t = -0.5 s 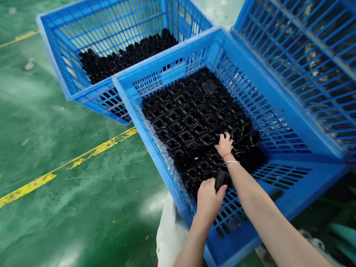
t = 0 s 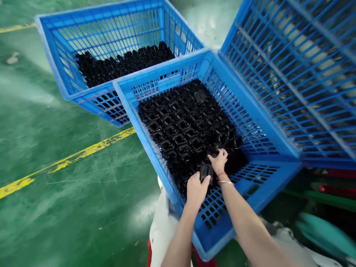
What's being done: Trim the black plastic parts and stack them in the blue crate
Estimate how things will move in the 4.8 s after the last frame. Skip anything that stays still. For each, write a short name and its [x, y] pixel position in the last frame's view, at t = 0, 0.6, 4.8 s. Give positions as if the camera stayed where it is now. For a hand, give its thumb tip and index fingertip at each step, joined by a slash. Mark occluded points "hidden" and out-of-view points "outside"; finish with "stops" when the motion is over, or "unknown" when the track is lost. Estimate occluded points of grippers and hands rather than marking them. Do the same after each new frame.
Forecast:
small bunch of black plastic parts: [206, 173] [198, 219] hidden
bunch of black plastic parts: [215, 151] [252, 266] hidden
left hand: [207, 176]/[206, 179] [202, 228]/[197, 212] unknown
right hand: [209, 156]/[216, 150] outside/[256, 260] unknown

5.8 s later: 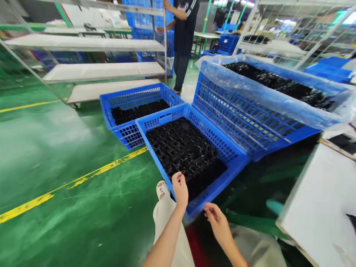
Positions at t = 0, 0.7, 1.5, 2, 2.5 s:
left hand: [181, 176]/[181, 173] [189, 166]/[188, 166] [185, 161]/[180, 160] [187, 157]/[185, 159] [189, 159]/[187, 160]
right hand: [205, 208]/[204, 206] [190, 160]/[191, 159] [185, 160]/[182, 157] [204, 152]/[211, 147] [203, 151]/[207, 147]

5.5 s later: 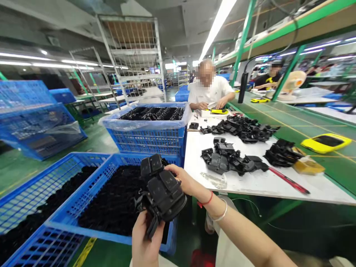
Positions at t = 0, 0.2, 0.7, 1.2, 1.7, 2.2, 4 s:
black plastic seat part: [147, 212] [167, 182] [192, 154] [191, 164] [197, 162] [197, 162] [191, 159]
stack of black plastic parts: [163, 188] [189, 162] [249, 134] [238, 147] [237, 148] [240, 149] [240, 151]
left hand: [147, 206]/[146, 198] [173, 173]/[174, 165] [202, 151]/[204, 144] [197, 159]/[194, 155] [201, 157]/[198, 151] [196, 156]/[198, 152] [196, 156]/[196, 156]
right hand: [163, 178]/[162, 174] [190, 157]/[188, 151] [252, 132]/[246, 130] [239, 141]/[238, 141] [239, 141]/[233, 138] [244, 138]/[237, 136] [258, 260]/[246, 245]

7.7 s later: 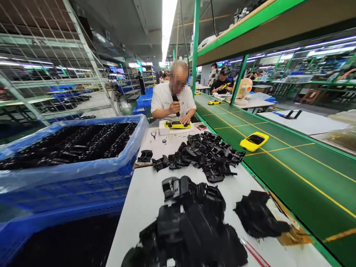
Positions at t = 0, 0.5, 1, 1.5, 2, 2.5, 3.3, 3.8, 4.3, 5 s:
red utility knife: [256, 255] [256, 255] [256, 255] [256, 255] [256, 255] outside outside outside outside [269, 259]

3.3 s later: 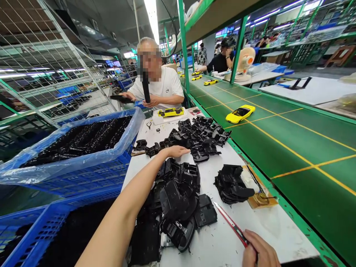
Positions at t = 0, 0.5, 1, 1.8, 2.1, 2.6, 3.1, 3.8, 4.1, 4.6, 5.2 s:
red utility knife: [235, 228] [233, 227] [232, 227] [246, 218] [243, 237] outside outside outside outside outside outside
black plastic seat part: [127, 228] [127, 228] [127, 228] [127, 228] [120, 235] [98, 257] outside outside outside outside outside
left hand: [191, 151]/[188, 153] [189, 140]/[186, 138] [165, 137]/[165, 136] [100, 230]/[114, 216] [104, 265]/[106, 236] outside outside outside outside outside outside

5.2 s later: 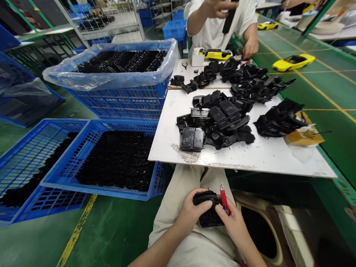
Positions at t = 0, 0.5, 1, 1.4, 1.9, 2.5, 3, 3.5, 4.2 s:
red utility knife: [224, 200] [214, 203] [219, 183] [233, 165] [231, 168] [224, 166] [219, 165] [218, 168] [217, 168]
black plastic seat part: [208, 208] [202, 213] [204, 190] [198, 169] [200, 164] stops
left hand: [212, 202]/[207, 193] [205, 207]/[201, 195] [210, 188]/[204, 175] [207, 171]/[202, 160] [210, 171]/[208, 159] stops
right hand: [216, 202]/[212, 195] [208, 208]/[204, 202] [212, 190]/[207, 178] [240, 166]/[220, 167] [230, 170]/[220, 164] [223, 167]/[218, 169] [213, 165]/[220, 173] stops

